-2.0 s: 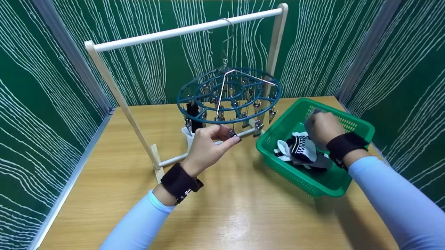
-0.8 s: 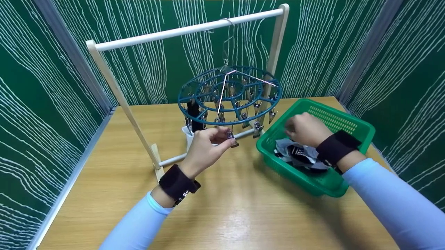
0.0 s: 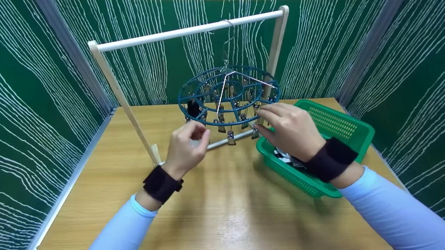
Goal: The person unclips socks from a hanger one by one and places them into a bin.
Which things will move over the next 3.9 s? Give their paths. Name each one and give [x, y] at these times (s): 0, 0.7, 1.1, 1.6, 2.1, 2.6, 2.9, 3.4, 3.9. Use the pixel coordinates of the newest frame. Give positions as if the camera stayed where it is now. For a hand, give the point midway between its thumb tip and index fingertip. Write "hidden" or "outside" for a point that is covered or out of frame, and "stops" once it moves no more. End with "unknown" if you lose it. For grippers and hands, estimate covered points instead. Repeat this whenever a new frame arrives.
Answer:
left hand: [216, 132] [202, 113] [206, 117] [217, 120] [227, 122] [229, 123] [221, 130] [235, 137] [241, 138]
right hand: [264, 119] [255, 118] [263, 114] [270, 107] [250, 121] [256, 117] [263, 114] [268, 112] [269, 113]

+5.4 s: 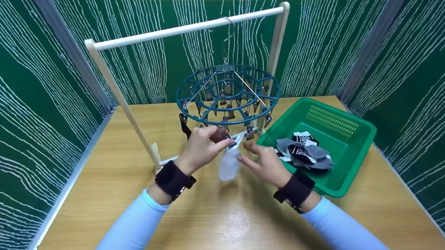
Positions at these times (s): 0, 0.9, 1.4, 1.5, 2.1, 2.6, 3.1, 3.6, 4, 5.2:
white sock: [230, 160] [227, 157] [234, 160] [236, 160] [251, 156] [270, 148] [290, 133] [303, 135] [300, 141] [306, 143]
left hand: [238, 138] [235, 137] [233, 138] [233, 138] [235, 136] [235, 135] [235, 135] [236, 134] [236, 137] [192, 107]
right hand: [248, 150] [241, 153] [246, 157] [247, 157] [262, 150] [280, 140] [302, 124] [316, 128] [315, 136] [295, 107]

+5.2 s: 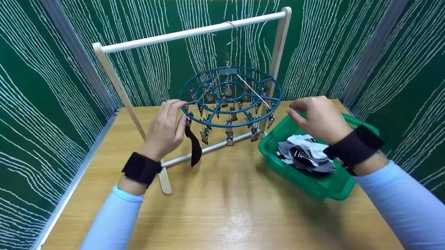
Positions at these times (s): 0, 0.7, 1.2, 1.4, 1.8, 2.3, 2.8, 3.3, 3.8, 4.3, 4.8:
left hand: [195, 109] [198, 108] [203, 112] [206, 114] [224, 122] [238, 124] [239, 134] [245, 137] [251, 135] stops
right hand: [297, 109] [262, 121] [267, 120] [270, 117] [260, 121] [251, 123] [258, 121] [265, 118] [268, 118] [273, 120] [267, 144]

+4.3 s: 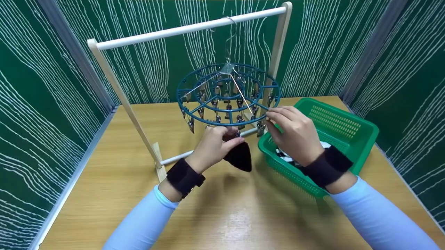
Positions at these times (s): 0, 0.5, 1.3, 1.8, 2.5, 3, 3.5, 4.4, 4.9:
black sock: [239, 156] [239, 156] [242, 158] [243, 159] [255, 162] [273, 149] [302, 129] [303, 136] [293, 143]
right hand: [273, 118] [267, 142] [249, 150] [250, 152] [261, 150] [281, 136] [309, 115] [320, 134] [311, 147]

